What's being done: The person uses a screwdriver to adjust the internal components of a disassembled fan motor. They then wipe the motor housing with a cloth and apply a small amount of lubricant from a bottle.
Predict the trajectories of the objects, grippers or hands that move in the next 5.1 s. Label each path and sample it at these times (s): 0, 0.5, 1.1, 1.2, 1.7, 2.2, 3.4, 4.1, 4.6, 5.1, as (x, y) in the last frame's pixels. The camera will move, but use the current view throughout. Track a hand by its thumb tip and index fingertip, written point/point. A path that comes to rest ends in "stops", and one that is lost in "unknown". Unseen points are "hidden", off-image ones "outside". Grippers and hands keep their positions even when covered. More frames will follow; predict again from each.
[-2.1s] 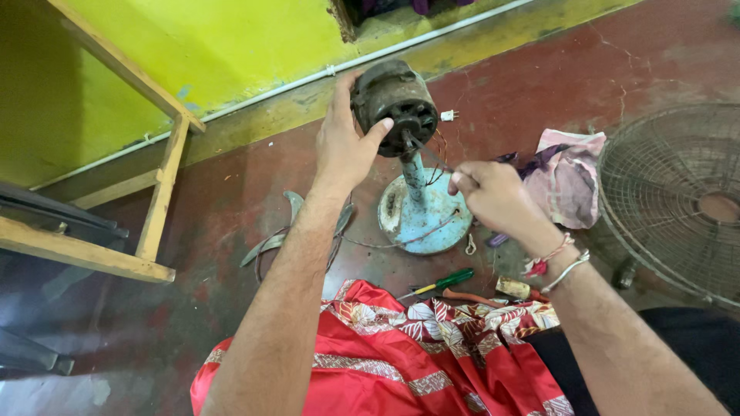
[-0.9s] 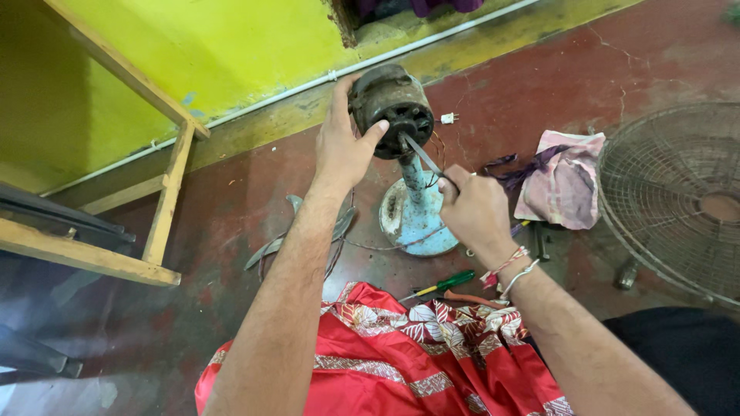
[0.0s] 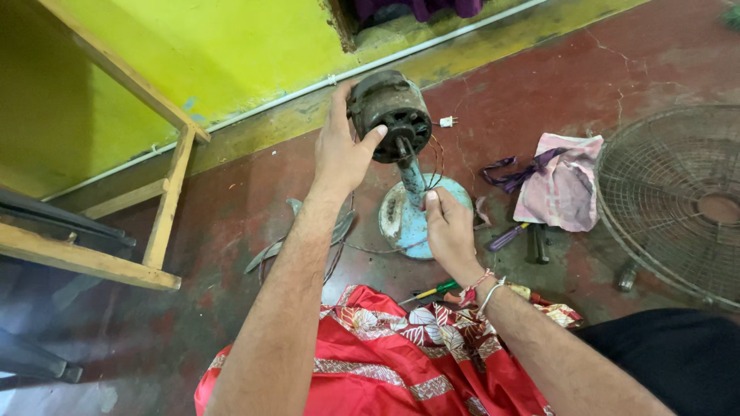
flat metal blade with teal handle: (422, 179) (442, 175) (424, 180) (438, 178) (436, 172) (425, 181) (452, 188) (468, 161) (477, 178) (508, 233)
dark fan motor on blue stand: (390, 116) (391, 118) (391, 117) (390, 117) (391, 118) (391, 118) (381, 121) (341, 133) (334, 144) (340, 161)
left hand: (382, 132)/(351, 84) (383, 132)/(353, 83) (383, 132)/(353, 83) (383, 133)/(353, 85) (384, 136)/(353, 89) (392, 134)/(356, 87) (375, 134)/(336, 89) (362, 163)/(342, 139) (355, 157)/(328, 128) (425, 257)/(424, 252)
right hand: (431, 192)/(426, 207) (452, 177)/(455, 195) (427, 197)/(426, 206) (438, 192)/(434, 202) (440, 181)/(446, 189) (429, 189)/(423, 209) (454, 201)/(441, 203) (475, 174)/(466, 168) (483, 193)/(474, 194) (506, 226)/(507, 228)

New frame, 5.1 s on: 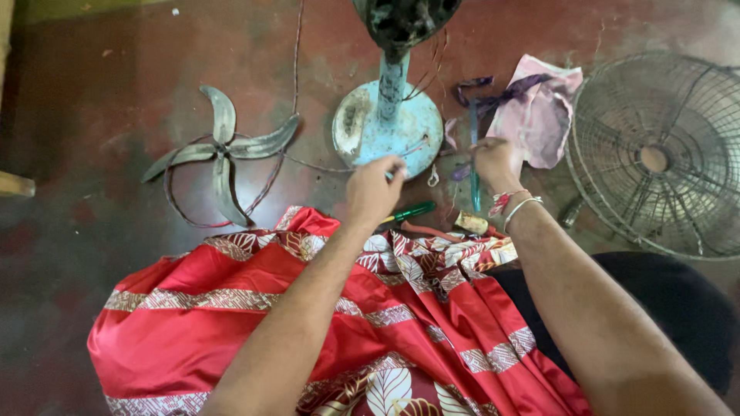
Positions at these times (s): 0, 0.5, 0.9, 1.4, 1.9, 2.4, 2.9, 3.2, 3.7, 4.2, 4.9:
flat metal blade with teal handle: (474, 156) (446, 152) (459, 174) stops
green and yellow screwdriver: (394, 217) (401, 203) (401, 164) (435, 114) (472, 77) (465, 71) (489, 55) (466, 67) (491, 48) (492, 46) (480, 61)
dark fan motor on blue stand: (405, 16) (405, 16) (405, 16) (405, 16) outside outside outside outside stops
left hand: (404, 172)/(403, 167) (406, 209)/(399, 201) (401, 173)/(397, 157) (402, 105)/(391, 70) outside outside outside outside outside stops
right hand: (475, 148)/(474, 151) (449, 154)/(456, 153) (428, 177)/(433, 168) (453, 134)/(449, 133) (498, 92)/(469, 104) (500, 75)/(466, 94) (521, 54)/(525, 82) (504, 65)/(473, 100) (508, 62)/(533, 58) (533, 33)/(512, 73) (515, 54)/(503, 95)

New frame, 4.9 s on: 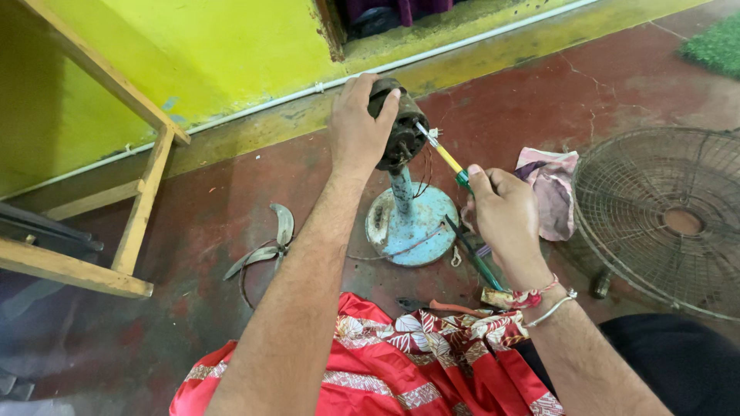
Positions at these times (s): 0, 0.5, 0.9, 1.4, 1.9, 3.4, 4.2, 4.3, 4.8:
green and yellow screwdriver: (458, 171) (459, 171) (460, 169) (460, 158) (460, 159) (459, 158) (465, 152) stops
right hand: (472, 169)/(470, 197) (473, 170)/(469, 198) (471, 166)/(470, 191) (456, 167)/(474, 159) (455, 170)/(472, 156) (450, 170)/(477, 165) (458, 167)/(484, 156) (456, 167)/(486, 160) (460, 163)/(486, 168)

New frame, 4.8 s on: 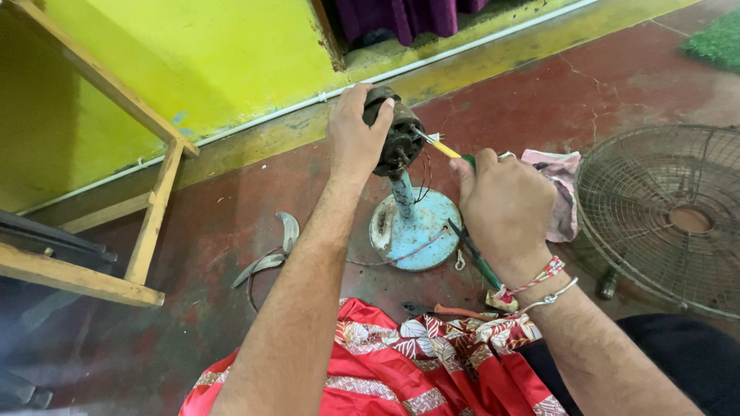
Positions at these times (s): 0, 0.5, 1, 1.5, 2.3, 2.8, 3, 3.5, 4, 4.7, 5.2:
green and yellow screwdriver: (460, 158) (456, 157) (460, 157) (460, 160) (511, 156) (566, 177) (567, 178) (564, 175) (528, 153) (428, 190) (416, 188)
dark fan motor on blue stand: (393, 131) (392, 129) (392, 130) (393, 129) (380, 137) (380, 137) (380, 137) (380, 137) (380, 137) (374, 131) (377, 131)
left hand: (388, 103)/(371, 88) (388, 103)/(371, 89) (387, 103)/(370, 88) (389, 103)/(371, 88) (423, 144)/(420, 132) (521, 253)/(518, 247) (526, 262)/(529, 255) (526, 258)/(526, 245) (457, 192)/(456, 179) (364, 118)/(333, 79) (361, 120)/(347, 99)
right hand: (454, 166)/(481, 170) (453, 171)/(474, 159) (455, 168)/(478, 160) (456, 169)/(476, 169) (506, 168)/(528, 158) (565, 188)/(588, 179) (564, 186)/(586, 179) (561, 183)/(582, 178) (532, 167)/(542, 155) (434, 198)/(440, 186) (420, 195)/(427, 183)

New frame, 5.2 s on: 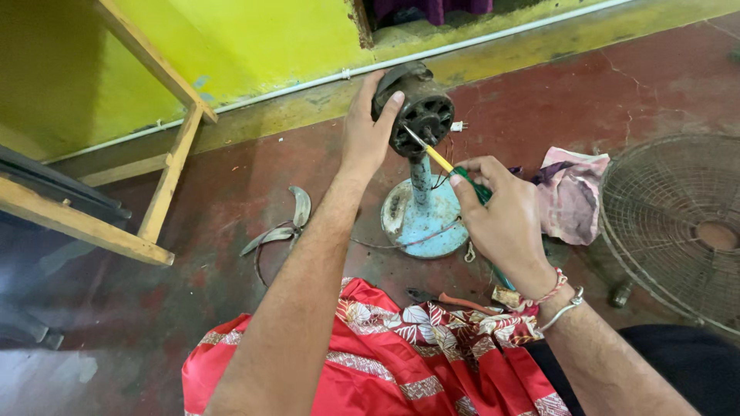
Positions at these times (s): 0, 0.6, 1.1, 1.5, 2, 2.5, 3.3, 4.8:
right hand: (457, 177)/(464, 166) (450, 174)/(455, 154) (448, 185)/(451, 163) (458, 164)/(448, 186) (463, 164)/(448, 182) (461, 167)/(445, 183) (453, 182)/(473, 176) (463, 156)/(466, 177)

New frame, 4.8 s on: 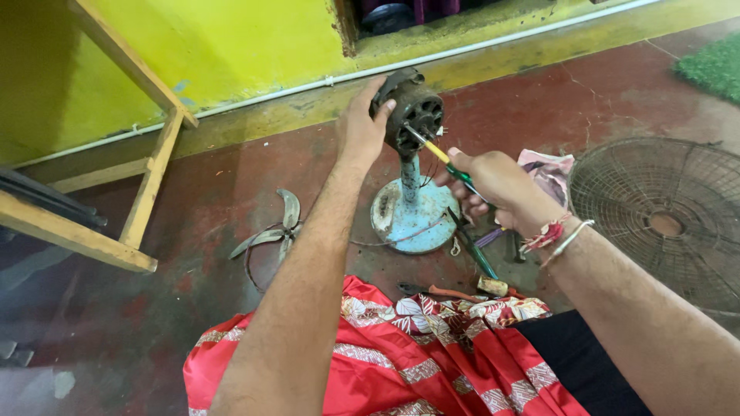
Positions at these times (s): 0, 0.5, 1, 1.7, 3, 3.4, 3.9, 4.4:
green and yellow screwdriver: (447, 162) (453, 151) (454, 153) (451, 153) (452, 148) stops
right hand: (449, 150)/(451, 171) (446, 160)/(476, 169) (447, 160)/(473, 163) (445, 168)/(474, 156) (447, 167)/(471, 155) (447, 162)/(469, 149) (444, 165)/(468, 151) (451, 158)/(472, 145)

